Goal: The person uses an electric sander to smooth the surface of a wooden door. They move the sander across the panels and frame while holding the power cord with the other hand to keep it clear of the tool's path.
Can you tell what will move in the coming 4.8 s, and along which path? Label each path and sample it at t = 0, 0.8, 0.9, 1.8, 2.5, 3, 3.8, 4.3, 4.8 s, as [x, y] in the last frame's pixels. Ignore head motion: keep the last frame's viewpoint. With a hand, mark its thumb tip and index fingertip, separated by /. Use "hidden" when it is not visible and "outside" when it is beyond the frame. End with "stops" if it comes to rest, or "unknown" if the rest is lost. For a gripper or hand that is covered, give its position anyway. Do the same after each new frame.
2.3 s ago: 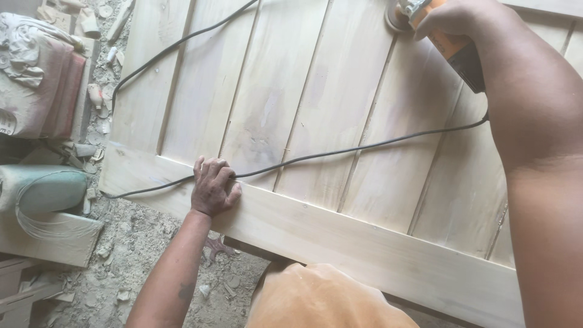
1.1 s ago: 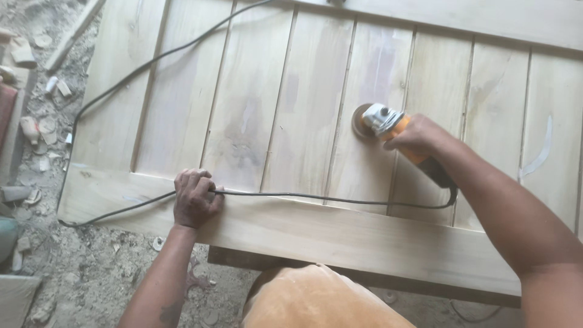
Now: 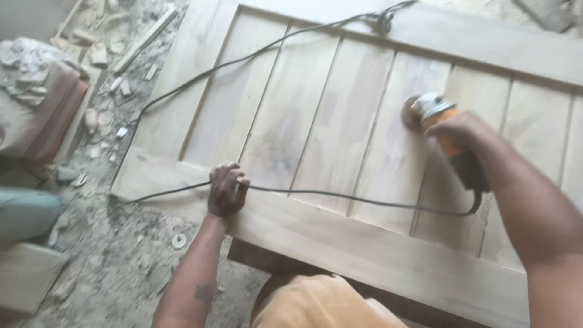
orange and black electric sander: [448, 137] [437, 166] [439, 157] [418, 193] [459, 119] [452, 89] [411, 181] [449, 113] [472, 103]
black power cord: [269, 190] [265, 213] [266, 216] [265, 224] [263, 217] [263, 216] [264, 220] [262, 216] [261, 211]
left hand: [248, 178]/[242, 175] [247, 211]/[238, 201] [247, 212]/[237, 203] [244, 210]/[231, 215] [239, 209]/[231, 213] [239, 208]/[230, 212] [242, 208]/[231, 215] [238, 207]/[232, 209] [235, 205]/[229, 211]
right hand: [427, 131]/[439, 129] [419, 170]/[435, 161] [421, 160]/[438, 151] [407, 204]/[419, 195] [437, 119]/[459, 113] [433, 91]/[453, 82] [403, 192]/[414, 181] [429, 114]/[447, 108] [439, 105]/[457, 99]

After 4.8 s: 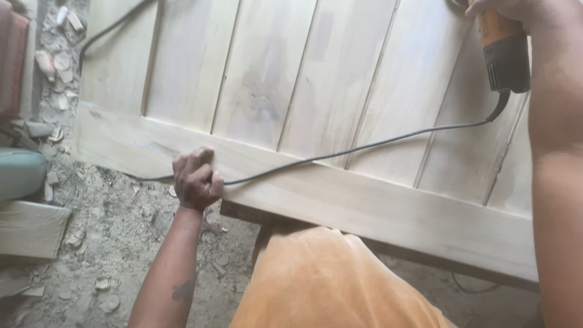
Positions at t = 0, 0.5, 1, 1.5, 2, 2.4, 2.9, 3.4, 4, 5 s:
orange and black electric sander: [498, 32] [432, 127] [476, 50] outside outside [502, 2] outside outside [452, 88] [511, 21]
black power cord: [246, 179] [248, 189] [247, 185] [246, 176] [250, 171] [261, 167] [240, 179] [213, 172] [189, 180] [221, 157]
left hand: [215, 175]/[209, 181] [219, 179]/[212, 183] [217, 176]/[212, 182] [219, 172]/[212, 176] [223, 167]/[217, 172] [243, 174]/[235, 173] [199, 181]/[196, 183] [131, 175]/[134, 182] [54, 186]/[63, 182] [158, 155]/[156, 144]
right hand: [456, 37]/[480, 26] [416, 137]/[426, 125] [452, 51]/[473, 43] outside outside [475, 3]/outside outside outside [427, 96]/[442, 87] [476, 7]/outside

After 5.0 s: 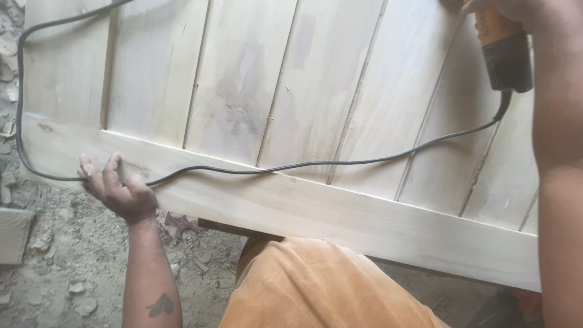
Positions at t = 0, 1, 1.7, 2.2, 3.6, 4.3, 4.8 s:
orange and black electric sander: [499, 32] [428, 115] [474, 12] [446, 73] outside outside [492, 14]
left hand: [123, 171]/[120, 157] [121, 182]/[113, 163] [122, 184]/[119, 166] [122, 179]/[122, 166] [124, 183]/[122, 169] [124, 182]/[122, 166] [119, 181]/[121, 167]
right hand: [466, 15]/[493, 1] [407, 130]/[420, 117] [445, 18]/[463, 6] [424, 80]/[437, 63] outside outside [460, 18]/[477, 11]

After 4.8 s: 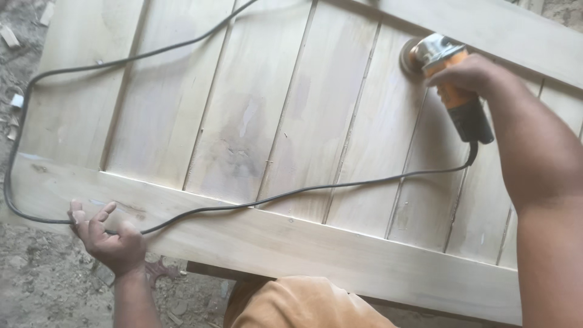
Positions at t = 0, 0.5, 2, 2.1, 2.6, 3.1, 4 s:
orange and black electric sander: [451, 82] [399, 176] [456, 92] [451, 109] [419, 166] [445, 96] [400, 171]
black power cord: [193, 211] [142, 278] [183, 228] [183, 224] stops
left hand: [114, 224]/[118, 210] [14, 290]/[11, 254] [101, 215]/[95, 200] [103, 215]/[96, 201] [103, 215]/[98, 204] stops
right hand: [427, 84]/[439, 79] [381, 185]/[393, 171] [432, 90]/[441, 84] [427, 111]/[439, 105] [404, 177]/[415, 166] [423, 97]/[436, 91] [387, 185]/[392, 171]

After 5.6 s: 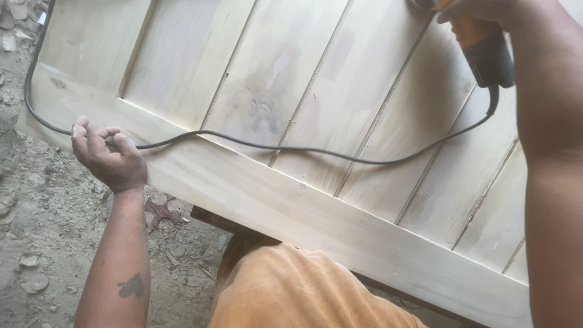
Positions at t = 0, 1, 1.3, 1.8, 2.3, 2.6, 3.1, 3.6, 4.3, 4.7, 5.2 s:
orange and black electric sander: [475, 32] [477, 127] [429, 151] [506, 76] [427, 165] [362, 194] [323, 169] [294, 193] [222, 142] [203, 68] [220, 103]
black power cord: [196, 132] [198, 142] [197, 137] [193, 140] [105, 168] [87, 209] outside outside outside outside outside
left hand: [114, 140]/[118, 137] [114, 146]/[120, 140] [111, 143]/[116, 135] [106, 148]/[112, 138] outside outside outside outside outside outside outside
right hand: [454, 16]/[467, 3] [449, 128]/[464, 119] [412, 158]/[423, 147] [482, 69]/[498, 63] [401, 166]/[420, 159] [340, 206]/[363, 194] [297, 164]/[319, 159] [280, 180]/[300, 186] [204, 121]/[241, 129] [191, 39]/[218, 66] [226, 68]/[239, 92]

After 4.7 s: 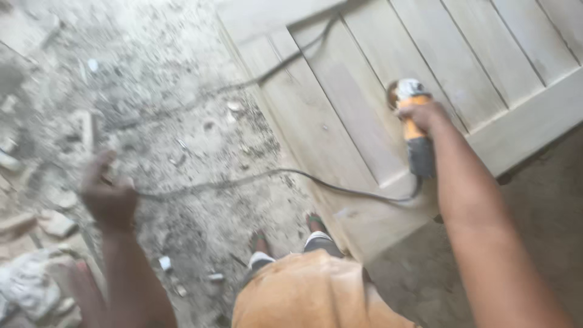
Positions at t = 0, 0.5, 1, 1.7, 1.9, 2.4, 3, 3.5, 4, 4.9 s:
orange and black electric sander: [415, 123] [433, 131] [374, 55] [348, 45] [353, 18] [413, 32] outside [425, 25] [450, 68] outside
black power cord: [205, 187] [227, 117] outside outside outside outside outside outside [350, 10] outside
left hand: [111, 184]/[116, 159] [179, 49]/[175, 33] [263, 38]/[263, 30] outside outside outside outside outside outside outside
right hand: [398, 118]/[413, 117] [415, 114]/[424, 119] [363, 47]/[376, 54] [349, 22]/[367, 32] outside/[366, 18] [417, 16]/[422, 34] outside/[405, 1] [435, 12]/[427, 35] [454, 55]/[451, 73] outside

